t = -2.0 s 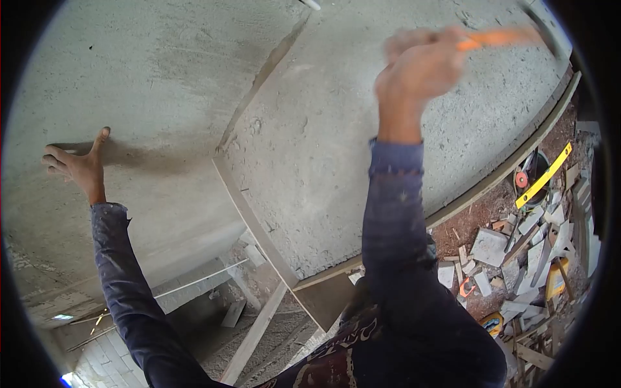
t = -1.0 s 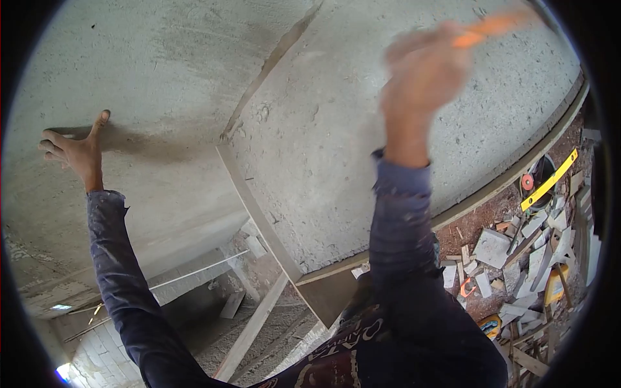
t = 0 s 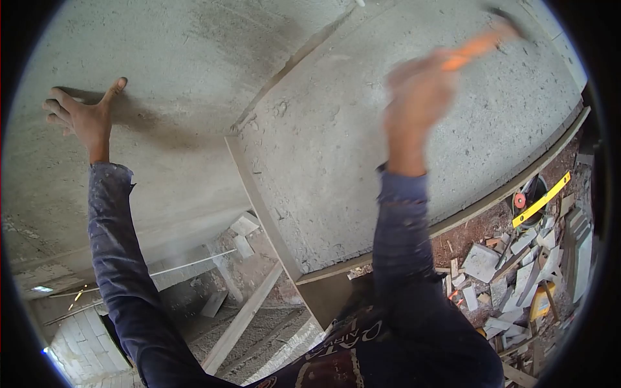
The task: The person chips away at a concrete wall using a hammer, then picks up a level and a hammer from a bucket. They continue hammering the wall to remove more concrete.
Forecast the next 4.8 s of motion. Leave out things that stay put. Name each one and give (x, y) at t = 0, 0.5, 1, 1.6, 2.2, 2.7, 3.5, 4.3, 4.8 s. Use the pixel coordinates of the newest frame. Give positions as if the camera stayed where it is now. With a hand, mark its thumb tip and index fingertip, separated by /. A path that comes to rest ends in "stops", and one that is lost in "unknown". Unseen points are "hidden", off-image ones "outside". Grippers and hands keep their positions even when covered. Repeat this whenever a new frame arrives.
claw hammer with orange handle: (472, 50) (391, 64) (351, 68) (440, 61) (457, 65) (491, 58) (273, 140) (496, 42) (426, 60)
right hand: (423, 65)/(403, 68) (365, 88)/(353, 92) (330, 98)/(324, 93) (385, 75)/(363, 72) (403, 89)/(386, 71) (419, 45)/(393, 39) (281, 147)/(290, 146) (463, 41)/(435, 49) (407, 88)/(393, 91)

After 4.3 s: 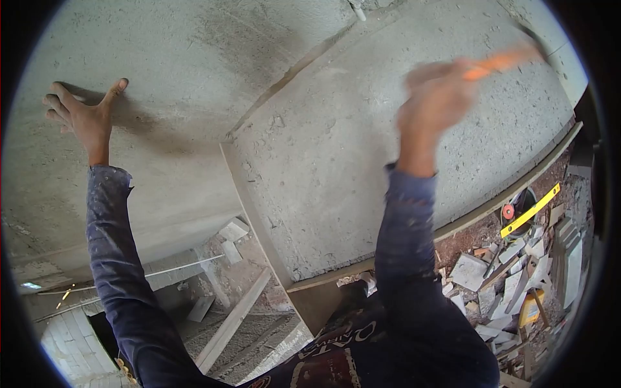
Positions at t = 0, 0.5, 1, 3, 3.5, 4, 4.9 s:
claw hammer with orange handle: (493, 65) (422, 77) (395, 68) (285, 125) (247, 156) (248, 147) (289, 141)
right hand: (461, 63)/(433, 70) (402, 104)/(388, 106) (362, 98)/(363, 96) (273, 138)/(273, 145) (242, 159)/(245, 166) (240, 157)/(244, 164) (273, 151)/(274, 150)

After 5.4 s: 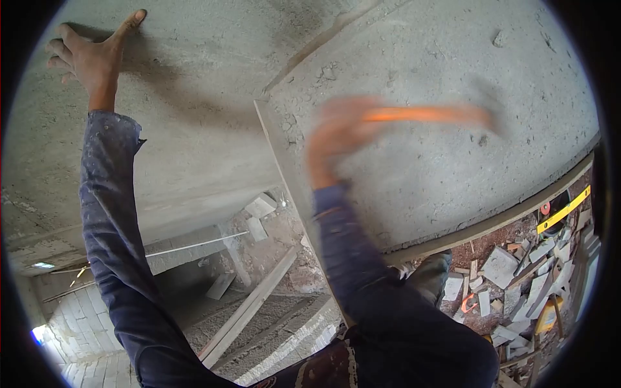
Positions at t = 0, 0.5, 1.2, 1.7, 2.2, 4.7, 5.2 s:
claw hammer with orange handle: (417, 114) (337, 99) (457, 38) (346, 70) (346, 71) (286, 111) (288, 106)
right hand: (374, 107)/(365, 107) (306, 114)/(293, 127) (454, 70)/(434, 78) (334, 80)/(332, 89) (336, 86)/(329, 94) (278, 134)/(287, 133) (290, 119)/(296, 127)

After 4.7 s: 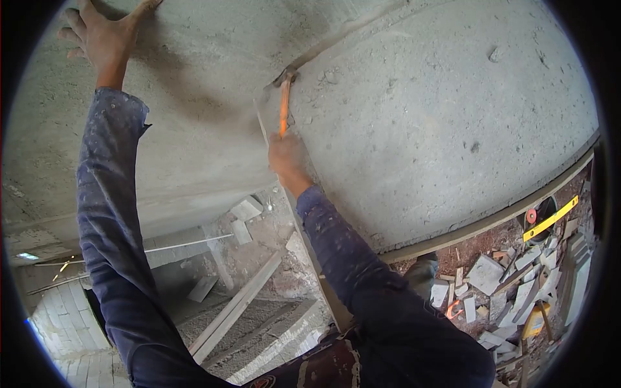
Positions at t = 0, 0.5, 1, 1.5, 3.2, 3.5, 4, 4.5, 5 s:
claw hammer with orange handle: (284, 112) (287, 107) (281, 104) (273, 112) (383, 76) (290, 96) (307, 85) (281, 109) (279, 105)
right hand: (276, 133)/(284, 134) (288, 119)/(293, 128) (262, 127)/(263, 133) (258, 129)/(257, 135) (353, 82)/(349, 92) (271, 111)/(267, 118) (291, 99)/(295, 109) (271, 122)/(268, 132) (261, 124)/(260, 133)

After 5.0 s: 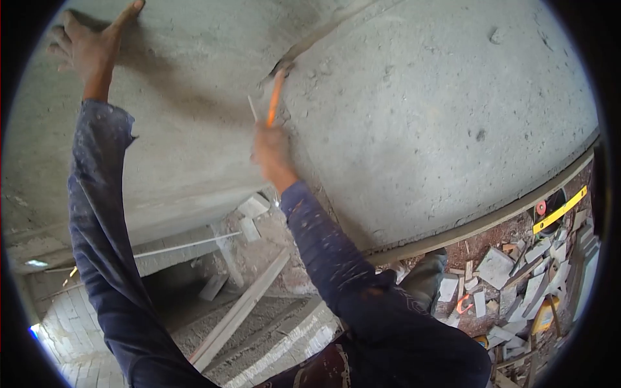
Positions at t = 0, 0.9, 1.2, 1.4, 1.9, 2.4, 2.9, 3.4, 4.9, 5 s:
claw hammer with orange handle: (275, 100) (286, 99) (283, 101) (326, 84) (282, 103) (299, 95) (285, 108) (273, 106) (411, 72) (352, 84)
right hand: (256, 121)/(256, 130) (282, 108)/(271, 130) (294, 105)/(294, 116) (292, 102)/(284, 117) (289, 109)/(286, 122) (278, 114)/(275, 132) (286, 120)/(285, 125) (267, 114)/(268, 127) (355, 75)/(348, 86) (312, 87)/(308, 95)

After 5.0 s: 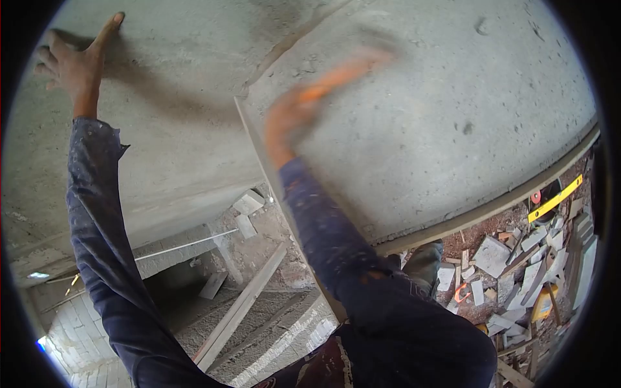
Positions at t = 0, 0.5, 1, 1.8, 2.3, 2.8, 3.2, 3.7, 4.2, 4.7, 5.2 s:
claw hammer with orange handle: (335, 81) (267, 94) (257, 109) (279, 94) (296, 98) (283, 96) (288, 107) (514, 130) (531, 107) hidden hidden
right hand: (295, 86)/(291, 94) (268, 110)/(272, 113) (248, 129)/(252, 137) (281, 102)/(280, 112) (294, 112)/(292, 132) (273, 115)/(276, 124) (286, 131)/(291, 141) (505, 155)/(509, 177) (544, 144)/(542, 148) unknown

